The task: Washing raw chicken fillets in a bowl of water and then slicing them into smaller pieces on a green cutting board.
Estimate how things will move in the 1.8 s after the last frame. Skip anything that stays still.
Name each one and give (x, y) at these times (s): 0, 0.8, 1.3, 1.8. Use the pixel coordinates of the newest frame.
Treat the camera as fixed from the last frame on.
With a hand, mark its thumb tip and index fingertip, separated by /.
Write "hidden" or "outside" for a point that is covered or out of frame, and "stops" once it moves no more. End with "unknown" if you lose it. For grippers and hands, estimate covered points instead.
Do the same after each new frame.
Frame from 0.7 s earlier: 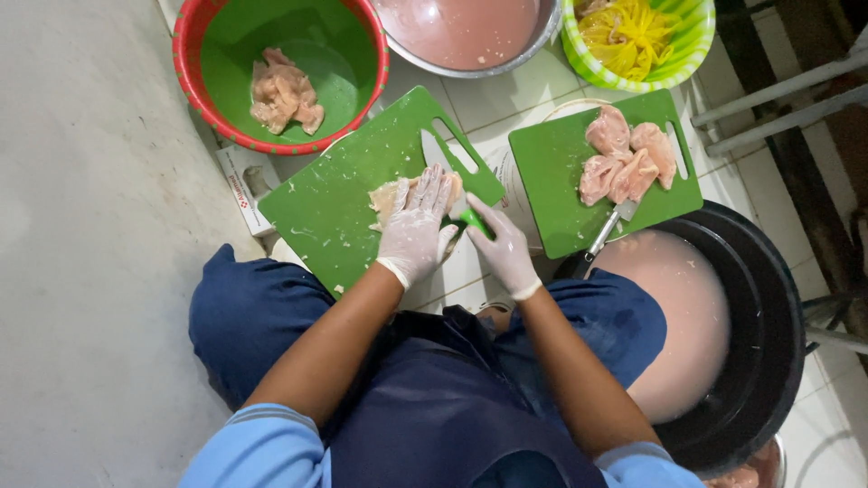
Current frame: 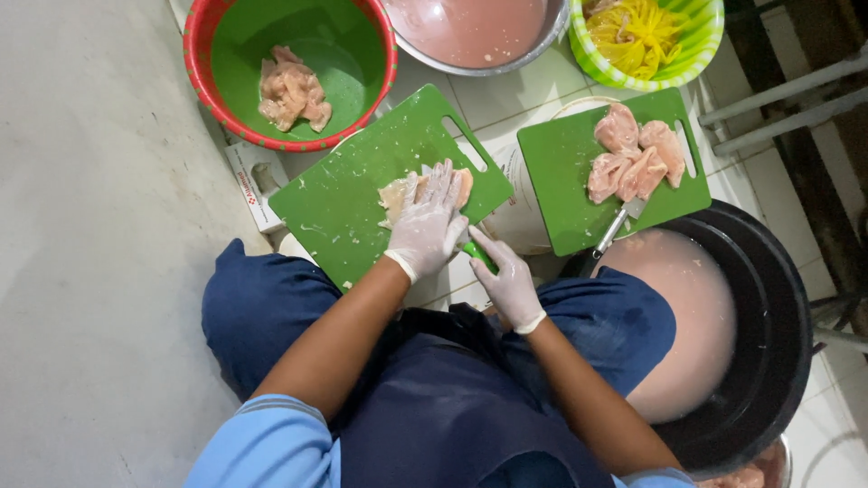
green-handled kitchen knife: (462, 239) (450, 221) (443, 233) (439, 262)
left hand: (468, 221)/(461, 176) (445, 239)/(432, 195) stops
right hand: (470, 262)/(468, 227) (455, 242)/(457, 210) (444, 258)/(448, 224) (438, 284)/(443, 251)

